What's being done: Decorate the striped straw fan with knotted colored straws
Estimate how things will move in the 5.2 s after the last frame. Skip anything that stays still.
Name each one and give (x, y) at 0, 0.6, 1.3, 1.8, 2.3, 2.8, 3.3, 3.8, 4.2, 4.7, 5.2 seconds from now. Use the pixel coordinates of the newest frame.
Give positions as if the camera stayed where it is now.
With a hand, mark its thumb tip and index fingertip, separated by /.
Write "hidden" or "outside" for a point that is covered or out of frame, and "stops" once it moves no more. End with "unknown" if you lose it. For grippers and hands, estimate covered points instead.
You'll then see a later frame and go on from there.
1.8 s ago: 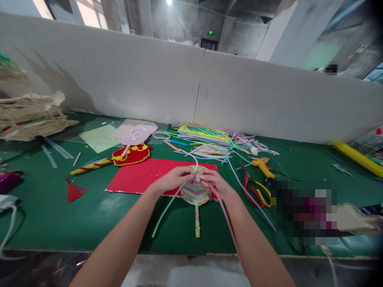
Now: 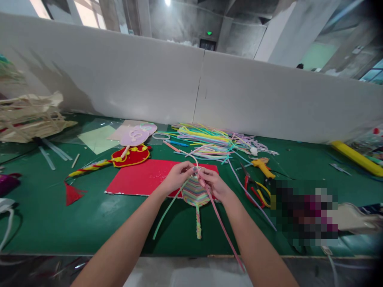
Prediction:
pink pipe cleaner with coiled end: (218, 215) (229, 213) (218, 213) (229, 211) (221, 209) (223, 208) (223, 207) (220, 206) (227, 206) (210, 208) (224, 205)
left hand: (195, 168)/(195, 173) (197, 184)/(198, 188) (196, 169)/(195, 175) (196, 177)/(196, 183) (196, 174)/(195, 179) (195, 173)/(196, 179) (196, 173)/(195, 178) (192, 167)/(193, 175) (197, 180)/(198, 182) (193, 168)/(192, 172) (196, 177)/(197, 181)
right hand: (200, 173)/(199, 178) (202, 183)/(202, 188) (199, 175)/(199, 180) (202, 178)/(205, 184) (200, 176)/(200, 181) (201, 178)/(202, 183) (201, 173)/(201, 179) (201, 176)/(202, 182) (201, 177)/(206, 185) (197, 174)/(195, 180) (200, 176)/(203, 184)

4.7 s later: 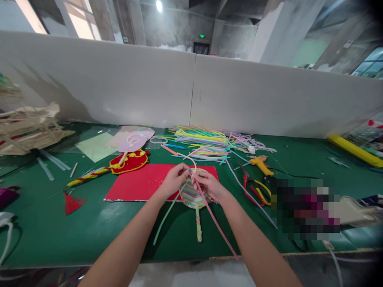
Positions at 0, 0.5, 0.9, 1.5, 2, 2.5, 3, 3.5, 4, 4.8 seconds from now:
pink pipe cleaner with coiled end: (209, 210) (223, 206) (214, 207) (224, 205) (213, 202) (223, 200) (213, 202) (221, 197) (218, 202) (231, 194)
left hand: (191, 170)/(190, 175) (194, 179)/(195, 183) (192, 172)/(192, 177) (195, 181)/(196, 182) (191, 170)/(189, 174) (194, 175)/(193, 180) (192, 169)/(191, 174) (193, 170)/(194, 176) (194, 172)/(191, 177) (196, 179)/(196, 183)
right hand: (195, 176)/(193, 182) (198, 178)/(201, 186) (196, 175)/(196, 182) (199, 179)/(205, 188) (196, 176)/(196, 184) (202, 176)/(205, 185) (197, 177)/(197, 184) (202, 174)/(205, 183) (198, 177)/(199, 185) (201, 177)/(209, 187)

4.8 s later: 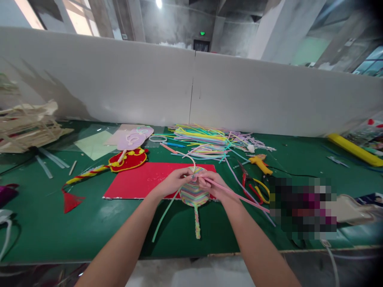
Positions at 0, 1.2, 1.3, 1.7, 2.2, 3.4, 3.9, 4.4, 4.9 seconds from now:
pink pipe cleaner with coiled end: (229, 192) (222, 198) (218, 196) (211, 194) (200, 199) (202, 201) (224, 194) (213, 195) (201, 197)
left hand: (195, 178)/(195, 181) (195, 180)/(195, 183) (194, 175)/(193, 180) (188, 165)/(187, 171) (188, 165)/(185, 172) (192, 169)/(191, 173) (195, 178)/(195, 183) (191, 170)/(189, 175) (189, 166)/(189, 172)
right hand: (199, 176)/(207, 186) (198, 175)/(205, 187) (198, 173)/(201, 185) (196, 174)/(196, 182) (193, 174)/(190, 180) (194, 174)/(193, 180) (198, 176)/(204, 185) (197, 174)/(198, 181) (194, 172)/(191, 177)

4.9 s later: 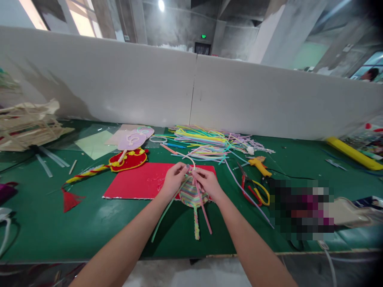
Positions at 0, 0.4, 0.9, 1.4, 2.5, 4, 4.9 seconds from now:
pink pipe cleaner with coiled end: (200, 198) (195, 200) (199, 190) (201, 202) (195, 170) (189, 165) (190, 164)
green pipe cleaner with coiled end: (166, 209) (166, 209) (166, 209) (167, 206) (168, 200) stops
left hand: (190, 167)/(189, 172) (188, 165)/(190, 171) (178, 162)/(180, 165) (186, 178)/(186, 173) (179, 183)/(186, 179) (180, 181)/(183, 175) (183, 179)/(184, 175)
right hand: (194, 172)/(191, 178) (193, 173)/(191, 179) (202, 167)/(200, 167) (194, 175)/(195, 180) (195, 181)/(190, 181) (193, 179)/(188, 178) (193, 177)/(188, 179)

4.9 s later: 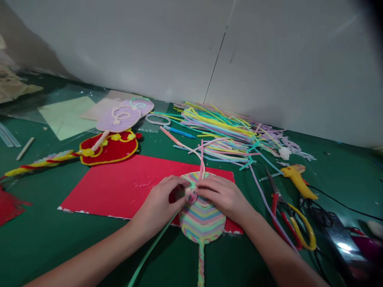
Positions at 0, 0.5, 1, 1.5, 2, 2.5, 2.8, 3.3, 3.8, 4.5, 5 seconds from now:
pink pipe cleaner with coiled end: (201, 170) (195, 187) (191, 191) (252, 176) (258, 190) (202, 182) (209, 173) (225, 154) (226, 148) (228, 139) (245, 142)
green pipe cleaner with coiled end: (160, 235) (156, 238) (158, 232) (162, 239) (168, 237) (171, 229) (218, 181) (251, 156) (243, 140) (255, 135) (275, 129)
cream pipe cleaner with coiled end: (201, 159) (199, 157) (203, 157) (231, 156) (243, 160) (249, 174) (255, 177) (226, 149) (229, 144) (233, 137) (235, 134)
left hand: (188, 195)/(190, 186) (190, 185)/(191, 184) (194, 183)/(193, 182) (201, 190)/(199, 186) (202, 188)/(201, 186) (206, 185)/(209, 180) (209, 186)/(218, 173) (239, 158)/(236, 132) (230, 137)/(224, 141) (230, 152)/(237, 136) (238, 139)/(231, 142)
right hand: (204, 195)/(196, 194) (200, 189)/(199, 193) (205, 186)/(202, 192) (213, 197)/(204, 202) (212, 197)/(208, 194) (211, 193)/(211, 186) (218, 189)/(216, 182) (244, 164)/(241, 159) (240, 148)/(238, 146) (245, 147)/(246, 146) (258, 141)/(257, 140)

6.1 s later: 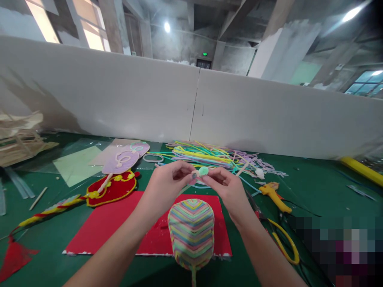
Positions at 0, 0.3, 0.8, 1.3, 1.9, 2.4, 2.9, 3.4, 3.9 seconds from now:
cream pipe cleaner with coiled end: (241, 171) (244, 178) (242, 177) (249, 182) (250, 187) (240, 178) (197, 169) (240, 175) (241, 171)

